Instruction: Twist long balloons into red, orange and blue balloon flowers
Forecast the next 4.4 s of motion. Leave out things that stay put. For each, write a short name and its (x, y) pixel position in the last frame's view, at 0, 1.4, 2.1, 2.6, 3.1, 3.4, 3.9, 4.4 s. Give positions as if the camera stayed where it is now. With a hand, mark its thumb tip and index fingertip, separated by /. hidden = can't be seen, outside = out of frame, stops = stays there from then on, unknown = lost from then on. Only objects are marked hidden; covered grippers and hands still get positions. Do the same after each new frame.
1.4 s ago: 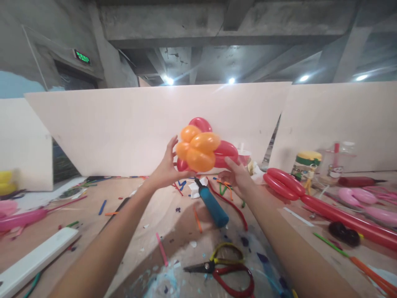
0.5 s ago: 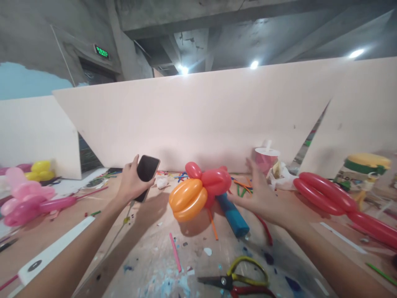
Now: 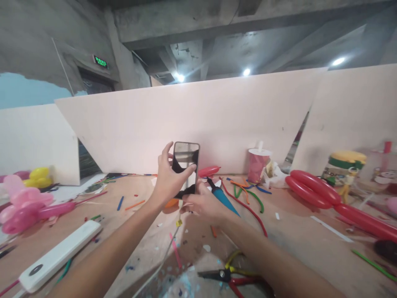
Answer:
black smartphone: (185, 169) (198, 193) (198, 194) (198, 194) (197, 195) (197, 195) (196, 198) (167, 193)
left hand: (192, 163)/(172, 142) (188, 191)/(197, 186) (187, 192)/(195, 185) (186, 192)/(193, 185) (187, 193)/(194, 187) (185, 192)/(193, 190) (186, 195)/(192, 195) (161, 190)/(165, 188)
right hand: (181, 197)/(183, 177) (204, 215)/(196, 193) (201, 204)/(195, 193) (200, 208)/(197, 198) (200, 209)/(195, 195) (201, 210)/(196, 196) (198, 213)/(193, 197) (205, 188)/(202, 180)

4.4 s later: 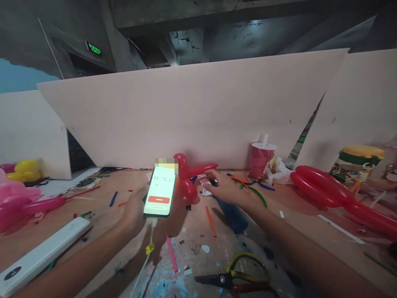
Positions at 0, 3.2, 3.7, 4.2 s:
orange and red balloon flower: (185, 176) (225, 100) (223, 101) (241, 96)
black smartphone: (161, 190) (124, 219) stops
left hand: (155, 186)/(160, 184) (210, 160)/(209, 167) (208, 159)/(209, 165) (226, 166)/(217, 161)

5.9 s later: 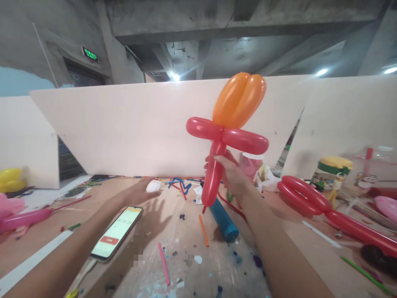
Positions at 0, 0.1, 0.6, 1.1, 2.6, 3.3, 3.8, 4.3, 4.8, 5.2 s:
orange and red balloon flower: (230, 123) (217, 115) (212, 134) (225, 136) (218, 137) (242, 136) (232, 134) (212, 140) (206, 136) (206, 142)
left hand: (158, 190)/(155, 178) (177, 166)/(178, 161) (201, 160)/(208, 171) (209, 166)/(211, 172) (209, 167)/(213, 171) (221, 178)/(218, 185) (213, 174)/(210, 171) (187, 153)/(194, 147) (184, 153)/(183, 145) (181, 152)/(183, 144)
right hand: (214, 153)/(213, 151) (210, 146)/(208, 145) (202, 155)/(198, 157) (209, 151)/(205, 153) (205, 155)/(202, 161) (220, 151)/(223, 156) (214, 151)/(213, 150) unknown

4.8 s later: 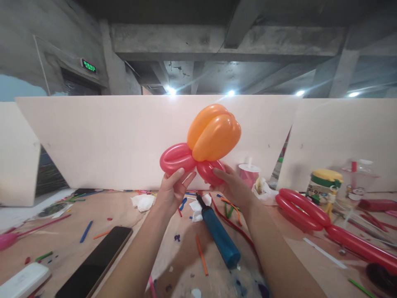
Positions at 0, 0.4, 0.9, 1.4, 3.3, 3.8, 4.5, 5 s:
orange and red balloon flower: (205, 149) (205, 155) (215, 194) (213, 189) (188, 168) (198, 154) (207, 180) (215, 204)
left hand: (182, 167)/(181, 158) (179, 166)/(181, 157) (183, 182)/(185, 165) (182, 180)/(182, 161) (174, 167)/(174, 160) (184, 166)/(182, 158) unknown
right hand: (214, 170)/(209, 163) (212, 177)/(213, 160) (227, 168)/(225, 154) (231, 152)/(226, 156) (232, 164)/(229, 149) (221, 175)/(212, 162) unknown

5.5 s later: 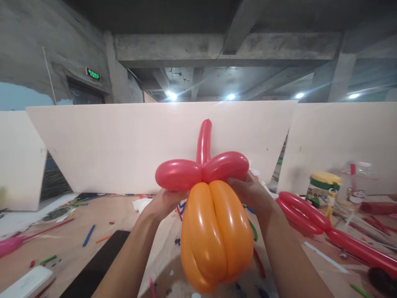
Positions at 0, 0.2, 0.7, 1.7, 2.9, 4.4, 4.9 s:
orange and red balloon flower: (211, 205) (212, 205) (212, 207) (201, 158) (168, 153) hidden hidden
left hand: (195, 194)/(197, 190) (197, 196)/(200, 185) (194, 199)/(198, 189) (185, 184)/(179, 161) (182, 175)/(179, 183) (183, 217)/(183, 216) unknown
right hand: (225, 178)/(218, 166) (226, 179)/(219, 165) (226, 179)/(219, 168) (218, 174)/(211, 164) (187, 200)/(185, 193) unknown

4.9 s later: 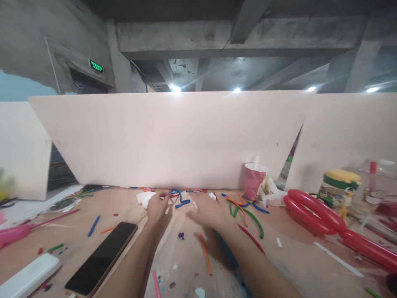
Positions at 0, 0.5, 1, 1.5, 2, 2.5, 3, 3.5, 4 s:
teal balloon hand pump: (226, 247) (230, 236) (244, 231) (228, 220) (228, 223) (259, 229) (291, 234) (301, 240) (301, 243)
uninflated blue long balloon: (179, 199) (182, 197) (181, 188) (212, 206) (211, 210) (192, 211) hidden hidden (204, 226)
right hand: (190, 211)/(192, 198) (208, 209)/(209, 202) (208, 182)/(209, 190) (204, 180)/(205, 184) (205, 180)/(205, 183) (220, 179)/(221, 194) (238, 200)/(247, 215) (245, 203)/(241, 211) (245, 203)/(238, 210)

